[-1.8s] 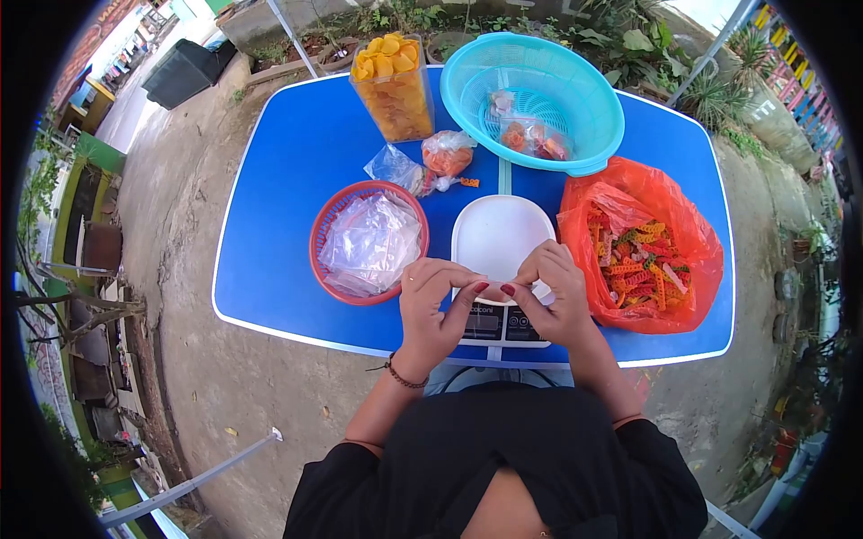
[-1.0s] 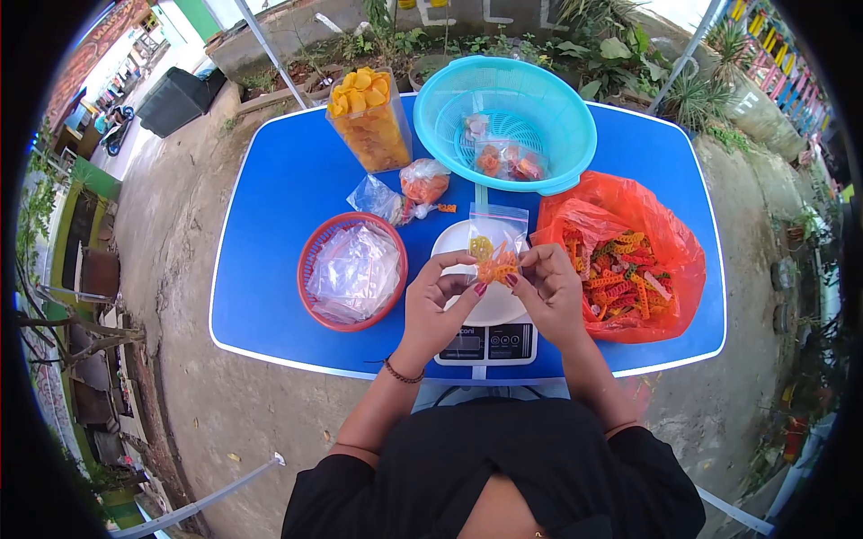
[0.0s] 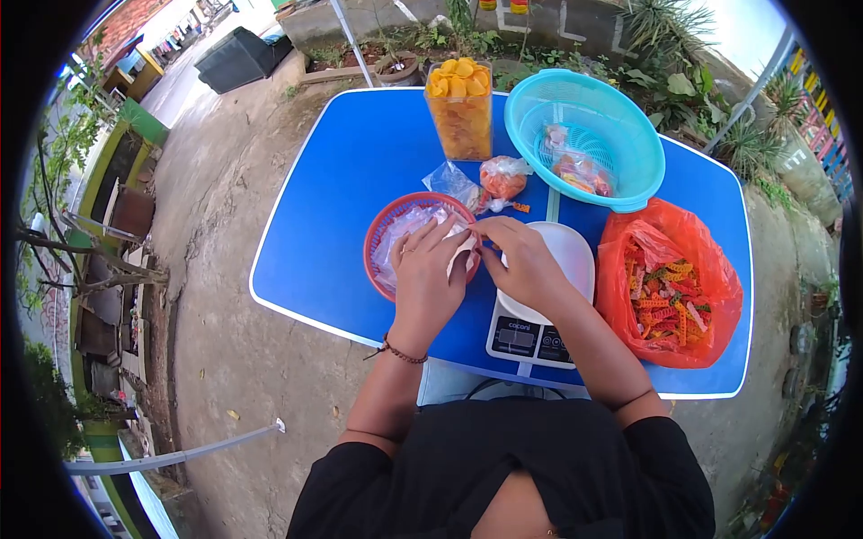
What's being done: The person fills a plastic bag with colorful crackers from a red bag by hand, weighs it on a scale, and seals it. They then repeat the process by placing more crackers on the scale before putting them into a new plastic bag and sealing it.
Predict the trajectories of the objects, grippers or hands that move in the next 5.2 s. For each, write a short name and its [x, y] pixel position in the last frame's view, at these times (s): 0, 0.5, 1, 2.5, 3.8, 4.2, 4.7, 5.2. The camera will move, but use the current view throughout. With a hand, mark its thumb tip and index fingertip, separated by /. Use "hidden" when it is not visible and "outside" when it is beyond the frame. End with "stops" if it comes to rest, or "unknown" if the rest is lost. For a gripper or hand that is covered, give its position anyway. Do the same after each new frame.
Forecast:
small clear zip bag: hidden [426, 275] [486, 257] [638, 292] [621, 300] [593, 290] [530, 267] [520, 273]
yellow lattice cracker: hidden hidden hidden hidden [668, 288] [653, 271] [550, 283] [536, 277]
left hand: [461, 257]/[467, 234] [420, 284]/[420, 259] [485, 263]/[484, 252] [640, 271]/[647, 274] [620, 275]/[626, 277] [587, 264]/[598, 262] [525, 255]/[531, 246] [511, 260]/[517, 248]
right hand: [486, 250]/[475, 229] [441, 270]/[437, 265] [522, 253]/[521, 241] [651, 303]/[650, 291] [674, 290]/[667, 286] [656, 277]/[651, 270] [564, 286]/[558, 272] [559, 273]/[558, 253]

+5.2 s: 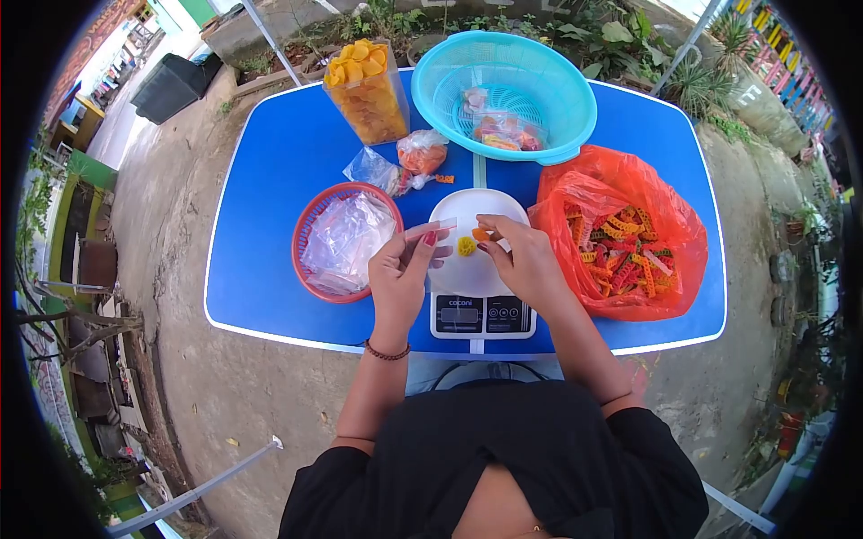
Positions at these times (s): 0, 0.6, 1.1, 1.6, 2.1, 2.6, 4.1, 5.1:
small clear zip bag: [442, 249] [559, 262] [611, 302] [610, 312] [610, 313] [593, 281] [597, 265] [592, 250]
orange lattice cracker with stem: [481, 234] [462, 236] stops
left hand: [429, 237]/[435, 224] [551, 247]/[563, 242] [611, 292]/[619, 291] [605, 311]/[606, 307] [605, 312]/[607, 310] [591, 276]/[600, 269] [592, 248]/[603, 247] [571, 218]/[590, 215]
right hand: [487, 241]/[483, 221] [618, 250]/[617, 240] [610, 267]/[607, 255] [626, 264]/[623, 258] [609, 263]/[611, 255] [619, 251]/[624, 239] [616, 264]/[616, 249] [593, 288]/[595, 271]

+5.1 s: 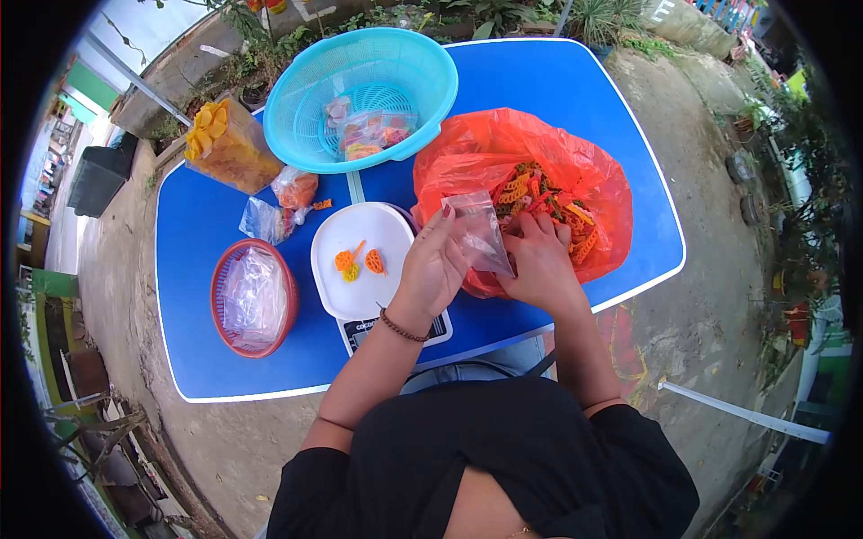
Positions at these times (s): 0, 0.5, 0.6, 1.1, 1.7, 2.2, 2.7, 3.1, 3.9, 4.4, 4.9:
small clear zip bag: [479, 233] [445, 233] [446, 234] [466, 257] [327, 293] [329, 305] [346, 321] [360, 335] [330, 311] [343, 327] [355, 324]
dark yellow lattice cracker: hidden hidden hidden hidden [363, 273] [351, 286] [351, 286] [351, 286] [355, 287] [356, 282] [344, 305]
left hand: [442, 208]/[468, 195] [407, 211]/[435, 194] [408, 212]/[436, 195] [431, 234]/[456, 221] [302, 282]/[319, 268] [311, 296]/[316, 285] [365, 318]/[351, 304] [384, 345]/[369, 312] [330, 307]/[329, 289] [342, 310]/[340, 295] [363, 316]/[355, 293]
right hand: [503, 268]/[501, 249] [526, 247]/[514, 230] [512, 257]/[499, 246] [505, 245]/[498, 232] [377, 271]/[373, 264] [385, 262]/[376, 254] [371, 312]/[350, 311] [387, 330]/[381, 327] [379, 290]/[362, 281] [371, 284]/[362, 274] [364, 302]/[356, 294]

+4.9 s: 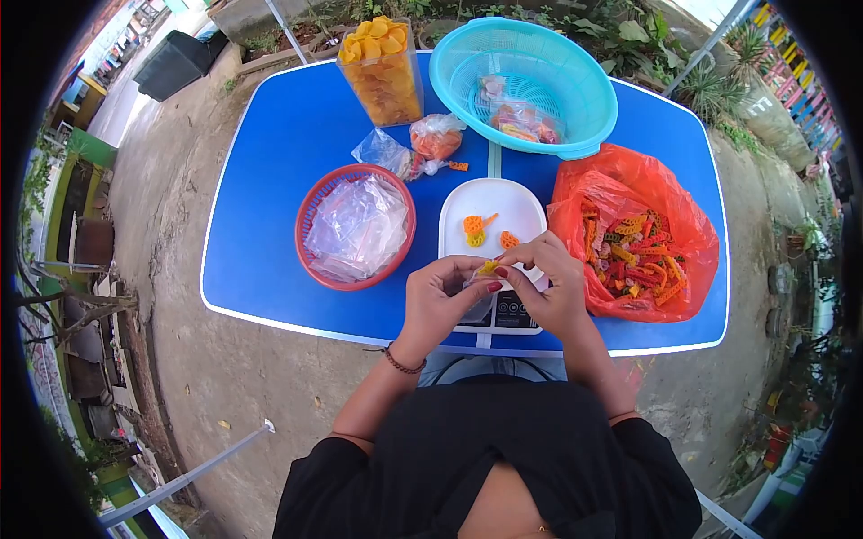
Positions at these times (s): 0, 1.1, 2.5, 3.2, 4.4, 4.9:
small clear zip bag: [479, 290] [481, 293] [459, 273] [476, 284] [484, 287] [486, 286]
yellow lattice cracker: [475, 239] [475, 239] [475, 239] [475, 239] [499, 267] hidden
orange lattice cracker with stem: [473, 225] [473, 225] hidden [486, 264] hidden hidden
left hand: [492, 285]/[488, 261] [487, 284]/[482, 266] [424, 247]/[444, 235] [479, 279]/[474, 256] [490, 291]/[483, 263] [488, 285]/[487, 261]
right hand: [504, 272]/[504, 261] [526, 255]/[523, 237] [494, 256]/[476, 229] [504, 263]/[501, 252] [508, 274]/[516, 262] [508, 284]/[511, 278]

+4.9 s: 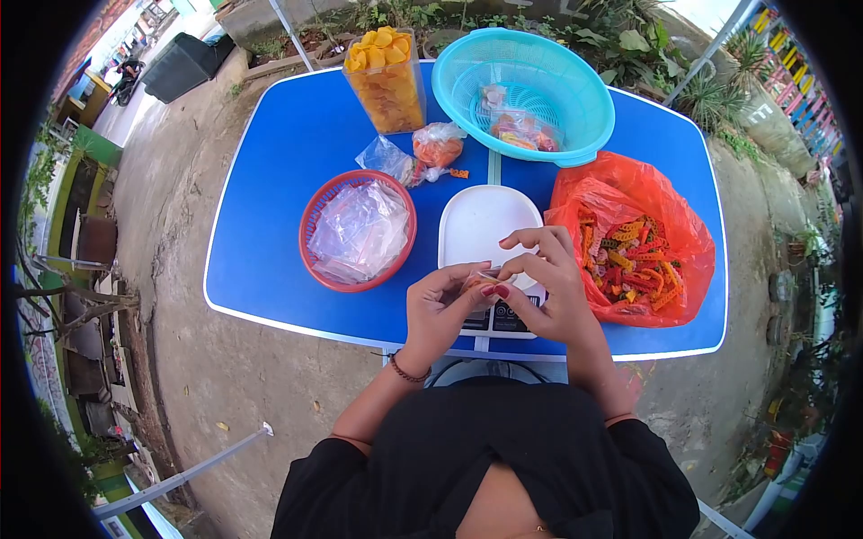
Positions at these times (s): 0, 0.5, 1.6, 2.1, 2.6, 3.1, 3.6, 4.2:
left hand: [485, 287]/[485, 264] [493, 292]/[494, 272] [488, 289]/[481, 265] [484, 289]/[480, 259] [491, 286]/[485, 274] [482, 284]/[482, 276] [489, 287]/[483, 282] [485, 289]/[485, 285]
right hand: [504, 286]/[507, 280] [511, 283]/[515, 274] [515, 268]/[529, 266] [514, 277]/[522, 272] [511, 275]/[513, 267] [513, 282]/[515, 275] [508, 292]/[511, 283] [517, 288]/[530, 283]

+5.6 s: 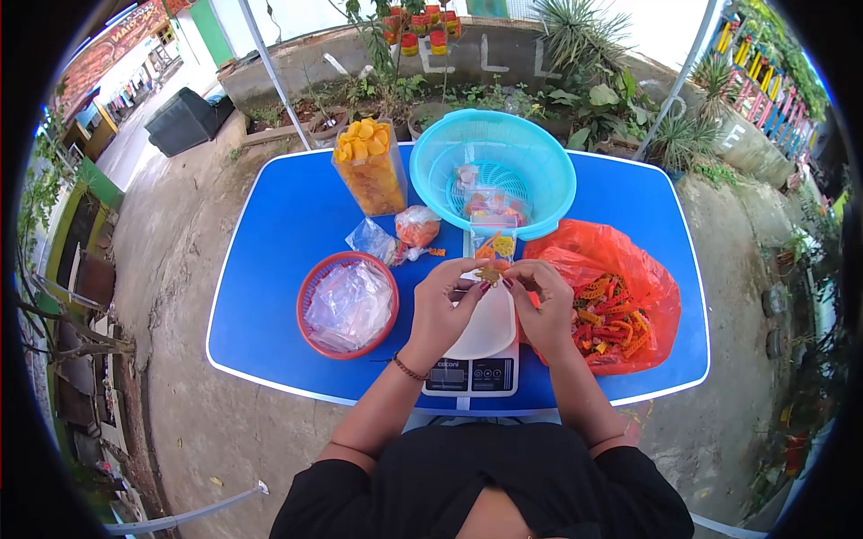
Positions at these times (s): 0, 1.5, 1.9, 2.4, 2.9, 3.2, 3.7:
small clear zip bag: [492, 253] [469, 186] stops
small clear zip bag: hidden [343, 308] [336, 300] [464, 290] [564, 328] [565, 313] [556, 320]
left hand: [480, 289]/[482, 260] [336, 317]/[331, 299] [334, 294]/[309, 275] [440, 293]/[419, 270] [562, 352]/[569, 332] [572, 323]/[574, 312] [562, 316]/[562, 310]
right hand: [513, 282]/[510, 272] [370, 317]/[356, 305] [385, 327]/[359, 315] [490, 301]/[501, 286] [579, 323]/[594, 308] [592, 327]/[608, 311] [568, 346]/[572, 344]

